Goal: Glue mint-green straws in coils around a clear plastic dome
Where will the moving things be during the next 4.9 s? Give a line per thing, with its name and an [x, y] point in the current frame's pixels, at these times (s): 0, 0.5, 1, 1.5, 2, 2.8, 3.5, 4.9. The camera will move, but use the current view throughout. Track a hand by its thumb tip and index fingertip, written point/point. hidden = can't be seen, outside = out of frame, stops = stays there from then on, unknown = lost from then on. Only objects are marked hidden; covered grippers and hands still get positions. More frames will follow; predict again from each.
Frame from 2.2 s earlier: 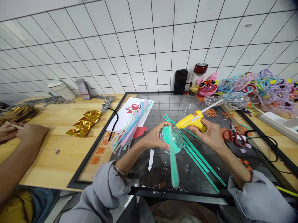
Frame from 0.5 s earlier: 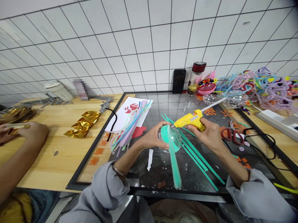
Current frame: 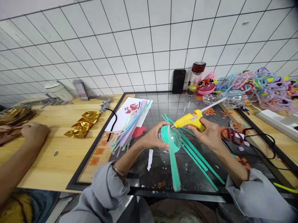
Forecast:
mint-green straw: [174, 162] [167, 154] [166, 154] [167, 157] [175, 151] [228, 158] [229, 148] [227, 149]
right hand: [188, 126]/[199, 131] [188, 126]/[197, 130] [192, 121]/[199, 126] [198, 125]/[198, 125] [198, 126]/[197, 124] [180, 135]/[175, 134] [181, 136]/[177, 136] [180, 138]/[176, 138]

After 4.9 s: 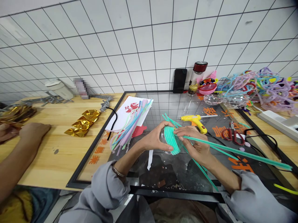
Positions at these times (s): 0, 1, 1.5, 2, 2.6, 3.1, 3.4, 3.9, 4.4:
mint-green straw: [228, 149] [227, 148] [227, 148] [198, 173] [185, 169] [170, 148] [165, 146] [161, 150] [166, 143]
left hand: [174, 152]/[173, 128] [175, 152]/[175, 130] [175, 156]/[175, 130] [174, 154]/[174, 129] [170, 147]/[173, 126] [172, 149]/[173, 126] stops
right hand: [181, 137]/[176, 137] [180, 137]/[177, 137] [180, 137]/[177, 137] [178, 140]/[176, 134] [169, 152]/[172, 122] [168, 150]/[171, 124] [168, 151]/[171, 122] [170, 150]/[171, 124] [179, 135]/[182, 116]

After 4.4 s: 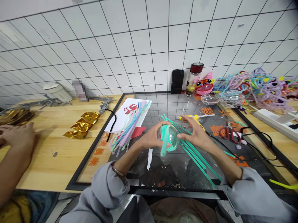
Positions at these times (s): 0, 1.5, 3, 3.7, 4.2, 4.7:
mint-green straw: [164, 143] [164, 134] [166, 136] [168, 137] stops
right hand: [178, 134]/[180, 116] [190, 124]/[195, 121] [191, 124]/[198, 126] stops

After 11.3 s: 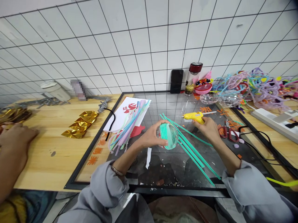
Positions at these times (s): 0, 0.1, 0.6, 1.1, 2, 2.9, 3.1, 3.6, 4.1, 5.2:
mint-green straw: [169, 136] [170, 136] [175, 136] [210, 150] [206, 159] [205, 159] stops
left hand: [170, 145]/[169, 126] [170, 145]/[170, 125] [172, 144]/[171, 124] [173, 146]/[171, 125] [172, 145]/[170, 125] [172, 145]/[171, 127] [172, 146]/[171, 128] [173, 146]/[171, 128] [173, 152]/[172, 127] [173, 150]/[171, 126]
right hand: [193, 121]/[199, 125] [193, 121]/[199, 123] [183, 126]/[183, 113] [181, 133]/[175, 132] [179, 137]/[173, 138] stops

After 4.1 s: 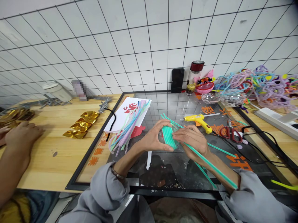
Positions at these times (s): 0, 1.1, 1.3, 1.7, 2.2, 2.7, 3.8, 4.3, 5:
clear plastic dome with mint-green coils: [169, 137] [169, 136] [169, 137] [169, 137] [169, 137] [169, 137] [167, 134] [166, 131] [164, 127]
mint-green straw: [206, 161] [206, 160] [205, 160] [206, 160] [203, 161] [202, 164] [136, 114] [134, 108] [129, 108]
left hand: [173, 153]/[173, 127] [174, 151]/[172, 127] [174, 152]/[172, 129] [173, 156]/[173, 128] [173, 151]/[173, 129] [173, 150]/[173, 129] [162, 139]/[163, 121] [159, 132]/[165, 119] [158, 128]/[158, 116]
right hand: [179, 139]/[172, 140] [179, 139]/[173, 139] [179, 139]/[173, 139] [179, 139]/[172, 139] [178, 139]/[172, 139] [177, 139]/[172, 139] [180, 134]/[181, 120] [180, 135]/[178, 125] [176, 138]/[176, 143]

